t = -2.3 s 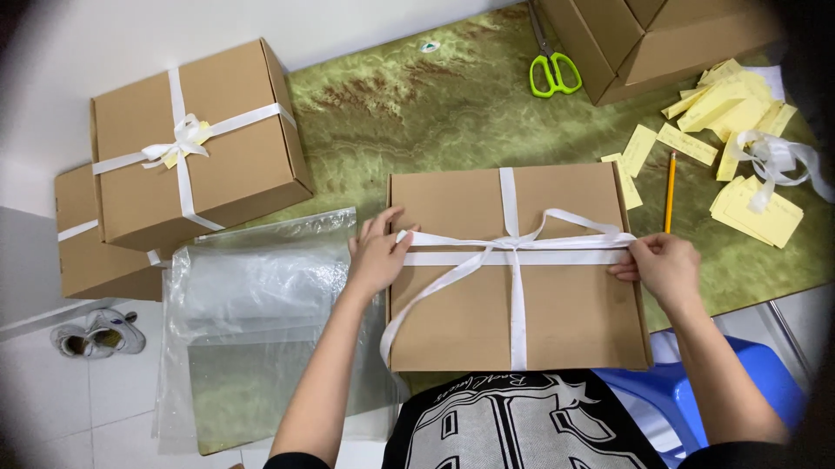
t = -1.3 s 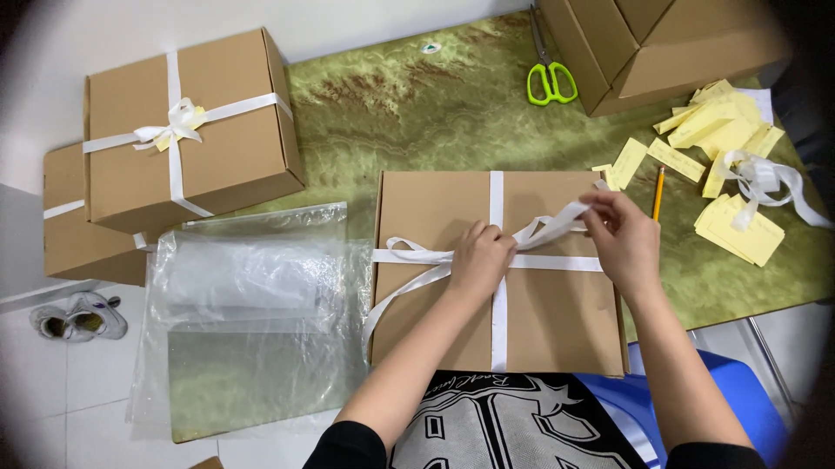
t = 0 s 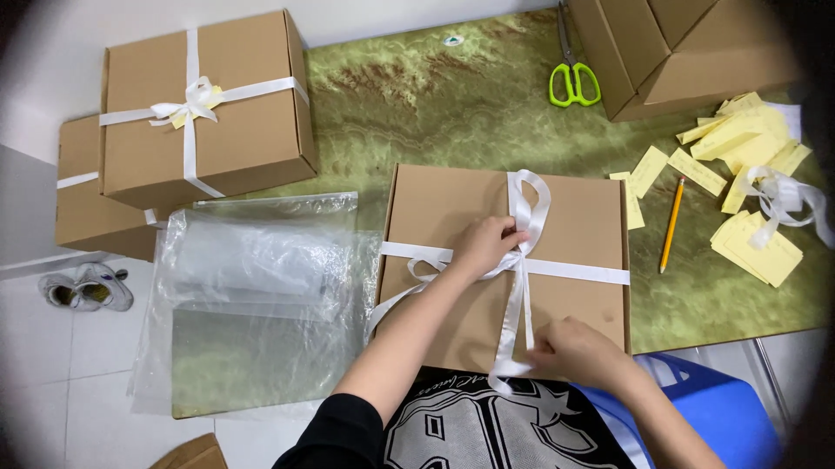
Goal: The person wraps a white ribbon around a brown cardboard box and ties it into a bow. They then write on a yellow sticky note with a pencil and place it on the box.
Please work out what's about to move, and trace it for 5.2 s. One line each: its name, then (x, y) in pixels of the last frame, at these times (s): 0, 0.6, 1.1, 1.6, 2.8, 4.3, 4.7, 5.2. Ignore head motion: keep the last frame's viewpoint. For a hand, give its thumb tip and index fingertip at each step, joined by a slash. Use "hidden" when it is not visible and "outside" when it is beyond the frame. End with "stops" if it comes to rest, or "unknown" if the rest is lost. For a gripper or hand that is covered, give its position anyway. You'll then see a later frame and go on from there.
brown cardboard box: (504, 267) (505, 269) (507, 267) (500, 267) (519, 271) (517, 251) stops
white ribbon with bow: (517, 257) (499, 257) (513, 245) (499, 251) (496, 256) (513, 244) stops
yellow pencil: (672, 225) (672, 225) (672, 225) (672, 225) (672, 225) (738, 173) (751, 157) (785, 167)
left hand: (527, 235)/(512, 248) (460, 261)/(455, 257) (491, 261)/(478, 229) (498, 310)/(500, 306) (553, 276)/(553, 260) (615, 231)/(608, 189) stops
right hand: (527, 355)/(561, 360) (500, 272)/(496, 250) (508, 248)/(516, 245) (494, 249)/(496, 239) (641, 256)/(639, 247) (724, 191)/(723, 181) (728, 174)/(727, 162) (770, 155)/(763, 145)

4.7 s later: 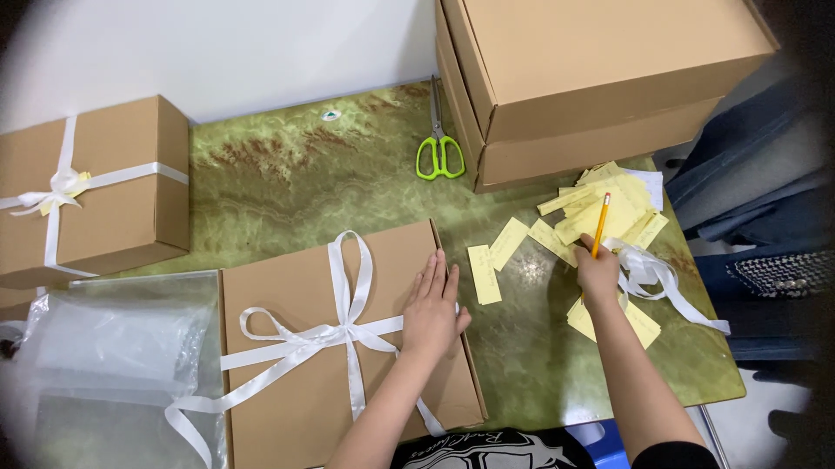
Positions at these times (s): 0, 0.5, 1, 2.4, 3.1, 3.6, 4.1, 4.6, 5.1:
yellow pencil: (599, 232) (618, 247) (593, 245) (655, 276) (649, 347) (586, 354) (664, 374) (639, 366) (636, 350)
folded yellow paper strip: hidden (600, 218) (551, 234) (511, 210) stops
left hand: (462, 311)/(455, 268) (462, 311)/(455, 268) (463, 310)/(456, 267) (463, 304)/(455, 264) (561, 355)/(560, 328) (593, 354)/(570, 320) (547, 325)/(546, 324) (591, 352)/(587, 346) (611, 345)/(615, 319)
right hand: (574, 250)/(578, 236) (601, 236)/(593, 226) (574, 244)/(573, 247) (624, 281)/(622, 292) (616, 350)/(628, 357) (575, 358)/(576, 343) (643, 362)/(643, 354) (616, 351)/(615, 355) (613, 346)/(617, 344)

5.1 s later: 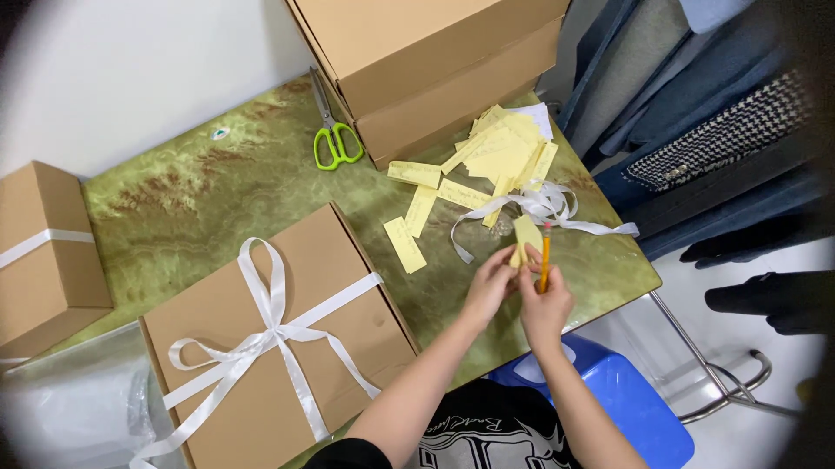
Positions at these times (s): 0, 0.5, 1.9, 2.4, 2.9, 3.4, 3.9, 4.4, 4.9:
yellow pencil: (544, 268) (565, 278) (558, 290) (554, 292) (558, 297) (547, 295) (540, 291) (545, 287) (455, 293)
yellow sticky note: hidden hidden hidden hidden hidden hidden hidden (512, 285) (397, 313)
stack of yellow sticky notes: (527, 241) (503, 275) stops
left hand: (518, 270)/(520, 246) (481, 276)/(479, 249) (509, 300)/(514, 287) (511, 302)/(512, 285) (512, 299)/(513, 284) (513, 280)/(512, 286) (514, 283)/(510, 288) (508, 301)/(501, 305) (407, 357)/(383, 332)
right hand: (526, 271)/(529, 268) (539, 279)/(552, 274) (541, 297)/(535, 304) (540, 302)/(538, 296) (544, 299)/(536, 305) (538, 291)/(528, 287) (529, 286)/(528, 274) (536, 275)/(528, 279) (426, 297)/(436, 291)

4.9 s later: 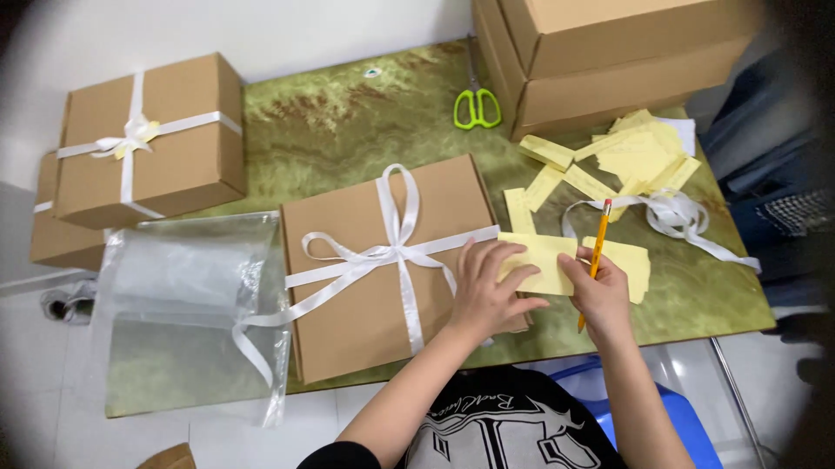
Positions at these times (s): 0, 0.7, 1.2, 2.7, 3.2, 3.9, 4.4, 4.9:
yellow pencil: (594, 263) (518, 297) (539, 251) (528, 254) (476, 267) (479, 268) (482, 264) (487, 259)
yellow sticky note: (538, 263) (462, 298) (495, 243) (451, 251) stops
left hand: (548, 301)/(533, 271) (438, 301)/(429, 304) (434, 290)/(433, 281) (438, 283)/(439, 257) (432, 289)/(431, 268) (431, 286)/(425, 261) stops
right hand: (563, 259)/(573, 257) (487, 306)/(496, 302) (521, 255)/(531, 254) (486, 247)/(482, 238) (435, 248)/(437, 239) (437, 253)/(433, 247) stops

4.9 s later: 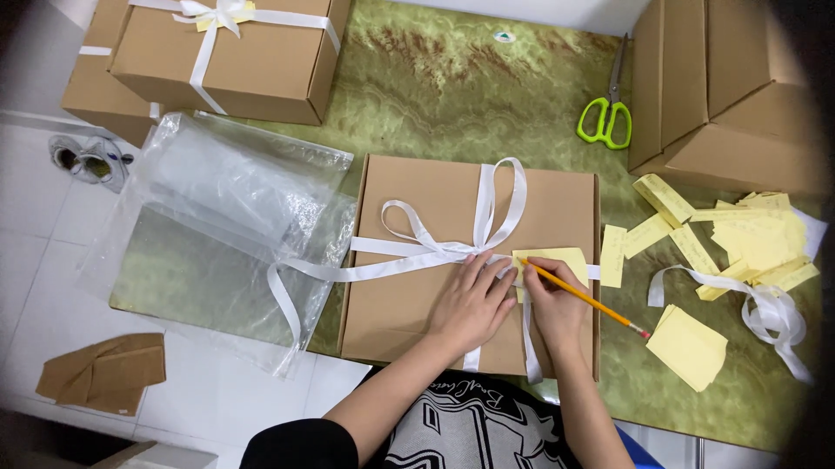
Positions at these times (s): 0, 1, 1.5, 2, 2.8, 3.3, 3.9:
yellow pencil: (584, 297) (587, 293) (605, 286) (632, 291) (626, 295) (612, 298) (582, 297)
right hand: (528, 267)/(529, 259) (531, 265)/(531, 259) (561, 267)/(553, 265) (597, 281)/(581, 283) (590, 286)/(580, 279) (543, 265)/(547, 258) (524, 267)/(523, 261)

